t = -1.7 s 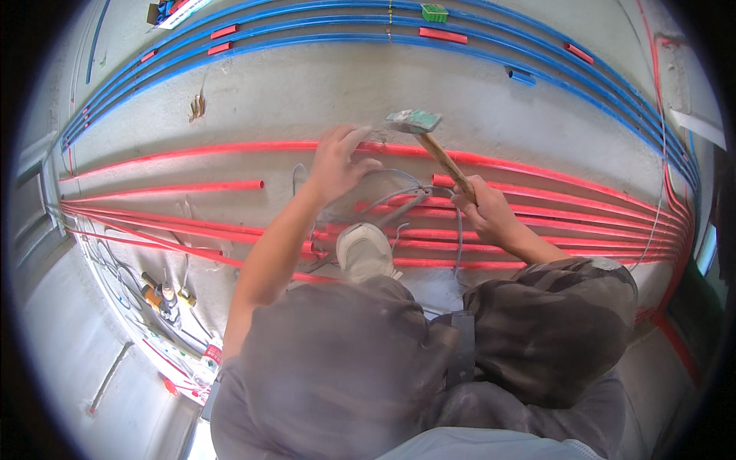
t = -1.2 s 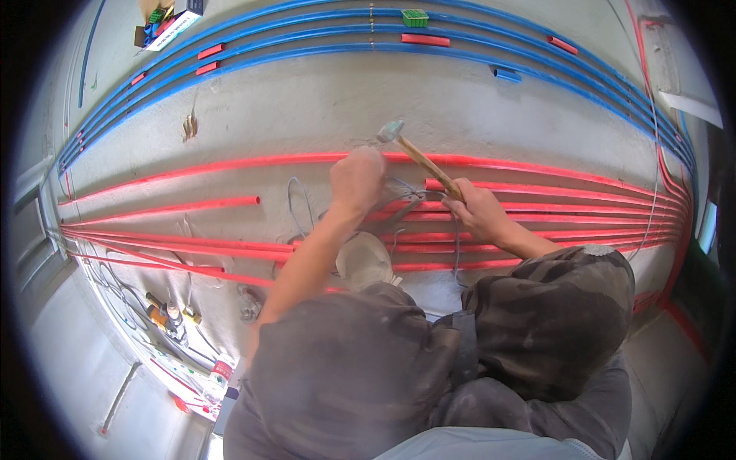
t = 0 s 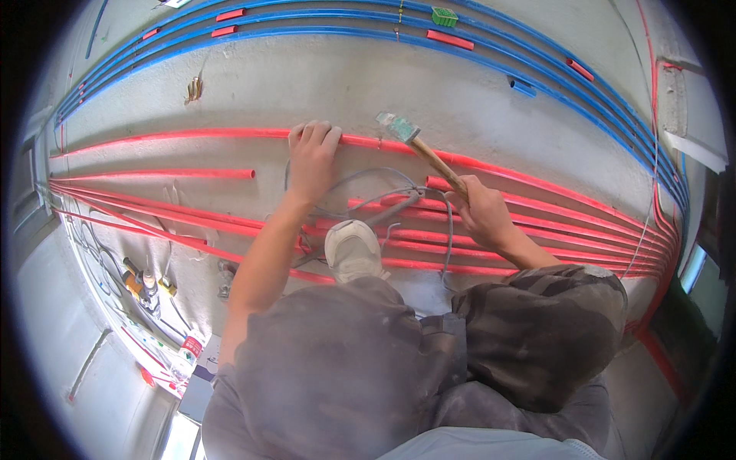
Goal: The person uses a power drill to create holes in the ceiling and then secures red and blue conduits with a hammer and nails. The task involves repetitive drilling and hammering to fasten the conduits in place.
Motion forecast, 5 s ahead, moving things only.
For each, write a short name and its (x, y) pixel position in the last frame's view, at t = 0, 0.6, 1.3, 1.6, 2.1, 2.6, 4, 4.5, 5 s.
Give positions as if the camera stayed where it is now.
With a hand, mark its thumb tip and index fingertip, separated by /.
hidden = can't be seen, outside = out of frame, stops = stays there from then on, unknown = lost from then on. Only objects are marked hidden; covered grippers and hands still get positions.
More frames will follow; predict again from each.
wooden-handled hammer: (425, 153) (421, 147) (420, 149) (419, 144) (418, 154) (416, 154) (475, 84) (627, 210) (467, 299)
left hand: (334, 145)/(338, 130) (338, 145)/(338, 129) (336, 145)/(340, 128) (336, 145)/(337, 128) (337, 145)/(341, 128) (336, 145)/(343, 128) (356, 149)/(362, 129) (257, 198)/(259, 201) (158, 183)/(163, 184)
right hand: (449, 197)/(459, 187) (444, 192)/(454, 183) (446, 193)/(453, 186) (445, 190)/(454, 182) (444, 194)/(455, 188) (443, 195)/(453, 189) (502, 140)/(507, 138) (625, 262)/(633, 269) (459, 360)/(476, 369)

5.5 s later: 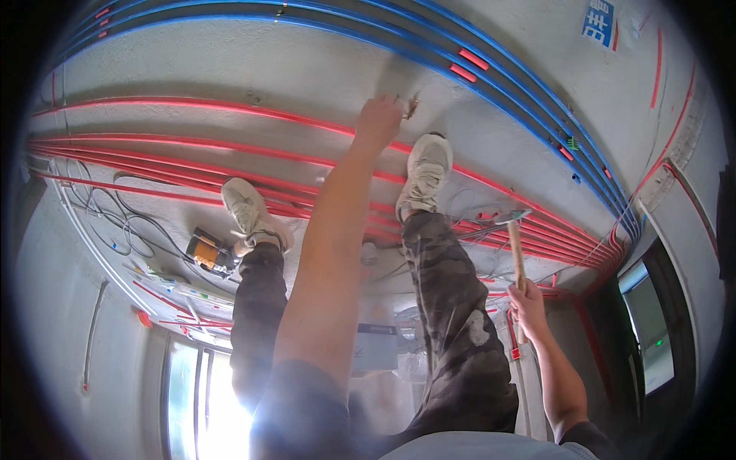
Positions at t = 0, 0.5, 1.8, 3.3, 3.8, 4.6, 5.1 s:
wooden-handled hammer: (515, 247) (469, 248) (327, 80) (295, 105) (308, 108) (304, 113) (302, 112)
left hand: (394, 113)/(397, 109) (258, 115)/(263, 114) (265, 116)/(265, 115) (254, 109)/(249, 99) (267, 108)/(260, 109) (264, 109)/(260, 111) (260, 108)/(254, 100)
right hand: (510, 289)/(514, 295) (439, 276)/(444, 282) (342, 125)/(354, 123) (318, 143)/(323, 130) (320, 145)/(325, 131) (318, 150)/(324, 138) (321, 146)/(328, 138)

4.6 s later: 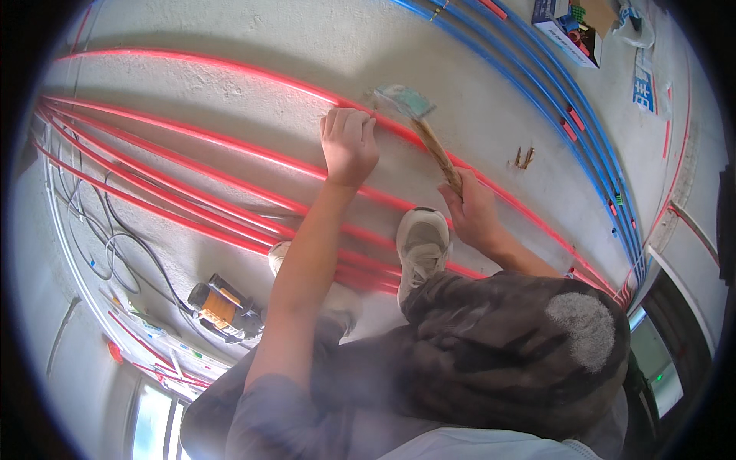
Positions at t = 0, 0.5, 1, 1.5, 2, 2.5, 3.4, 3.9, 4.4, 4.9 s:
wooden-handled hammer: (428, 138) (417, 138) (423, 136) (422, 140) (423, 131) (434, 128) (421, 132) (408, 134) (529, 121) (522, 115)
left hand: (371, 120)/(368, 119) (365, 117)/(365, 103) (329, 96)/(291, 78) (271, 62)/(231, 65) (281, 70)/(241, 75) (306, 78)/(258, 80) (306, 78)/(258, 80) (304, 76)/(267, 68) (441, 120)/(438, 105) (437, 140)/(432, 127)
right hand: (440, 188)/(447, 175) (438, 184)/(447, 176) (443, 183)/(448, 176) (442, 187)/(448, 177) (442, 185)/(449, 179) (443, 186)/(451, 173) (438, 182)/(447, 176) (437, 185)/(445, 179) (515, 157)/(527, 165) (524, 155)/(528, 157)

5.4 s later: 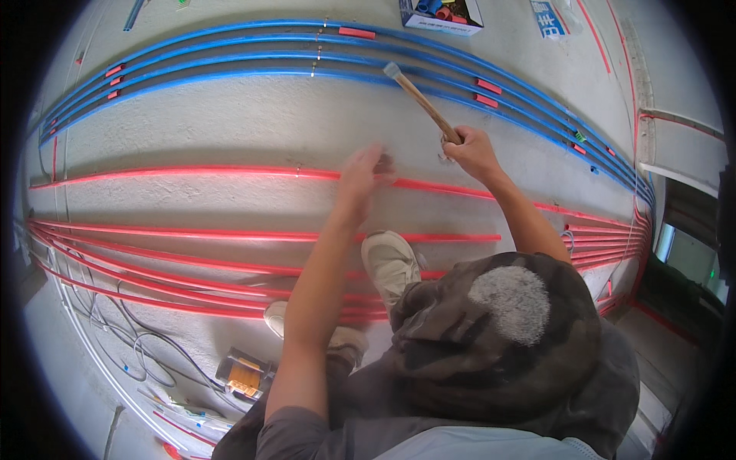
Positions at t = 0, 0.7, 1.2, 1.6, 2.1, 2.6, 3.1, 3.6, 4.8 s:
wooden-handled hammer: (421, 101) (438, 107) (410, 72) (103, 150) (108, 192) (103, 147) stops
bunch of nails: (384, 164) (361, 171) (382, 173) (179, 248) hidden hidden hidden (91, 138) (82, 137)
green plastic wall plug: hidden hidden hidden hidden (183, 0) (183, 0) (183, 0) (187, 0) (68, 148)
green plastic wall plug: hidden hidden hidden hidden outside outside outside outside (77, 149)
left hand: (376, 143)/(390, 151) (366, 149)/(370, 154) (371, 142)/(390, 155) (180, 206)/(194, 212) (97, 303)/(103, 299) (79, 182)/(81, 183) (100, 156)/(103, 153) (100, 139)/(92, 128) (75, 145)/(76, 143)
right hand: (443, 147)/(445, 147) (455, 142)/(457, 139) (428, 137)/(433, 142) (165, 227)/(181, 231) (140, 251)/(163, 240) (116, 166)/(123, 155) (144, 105)/(157, 94) outside (103, 140)/(105, 128)

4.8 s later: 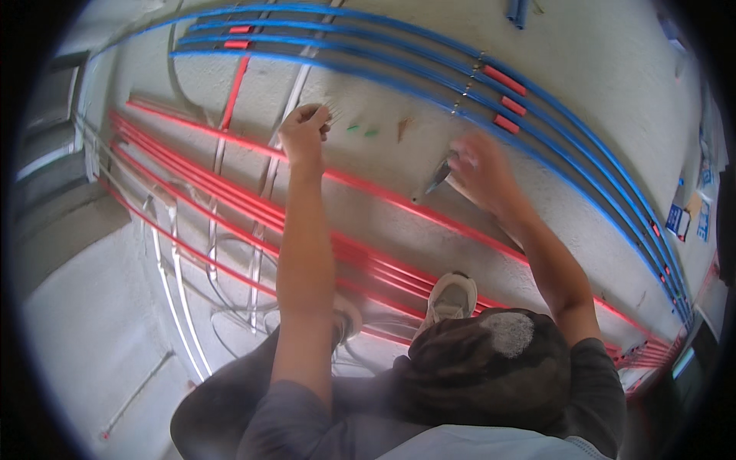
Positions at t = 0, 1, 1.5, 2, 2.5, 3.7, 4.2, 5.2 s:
wooden-handled hammer: (457, 184) (457, 184) (465, 192) (469, 195) (469, 210) (455, 220) (435, 204) (341, 196)
left hand: (324, 113)/(322, 108) (337, 141)/(333, 136) (347, 139)/(341, 125) (396, 191)/(395, 179) (411, 206)/(412, 197) (395, 209)/(376, 185) (376, 148)/(369, 133) (287, 175)/(284, 170)
right hand: (444, 166)/(446, 146) (590, 41)/(611, 33) (483, 237)/(490, 214) (498, 232)/(500, 219) (485, 250)/(490, 240) (477, 244)/(477, 231) (468, 234)/(472, 223) (378, 226)/(385, 214)

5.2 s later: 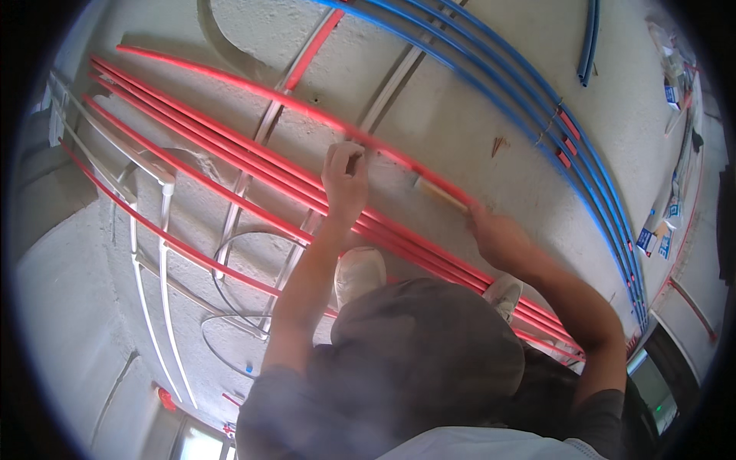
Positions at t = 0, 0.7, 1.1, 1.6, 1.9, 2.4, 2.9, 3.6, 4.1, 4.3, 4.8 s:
wooden-handled hammer: (438, 193) (408, 180) (415, 185) (411, 177) (393, 170) (378, 176) (421, 231) hidden hidden hidden (364, 224)
left hand: (362, 158)/(361, 151) (369, 159)/(371, 142) (349, 136)/(347, 119) (346, 132)/(347, 118) (339, 133)/(340, 120) (343, 133)/(347, 121) (384, 74)/(391, 67) (499, 117)/(513, 109) (200, 110)/(198, 80) (184, 150)/(177, 120) (212, 174)/(199, 144)
right hand: (468, 228)/(472, 216) (429, 221)/(432, 206) (428, 220)/(430, 203) (427, 216)/(430, 208) (415, 212)/(421, 209) (420, 218)/(421, 212) (480, 281)/(478, 263) (598, 269)/(609, 269) (639, 229)/(645, 228) (639, 215)/(646, 211) (654, 218)/(654, 224)

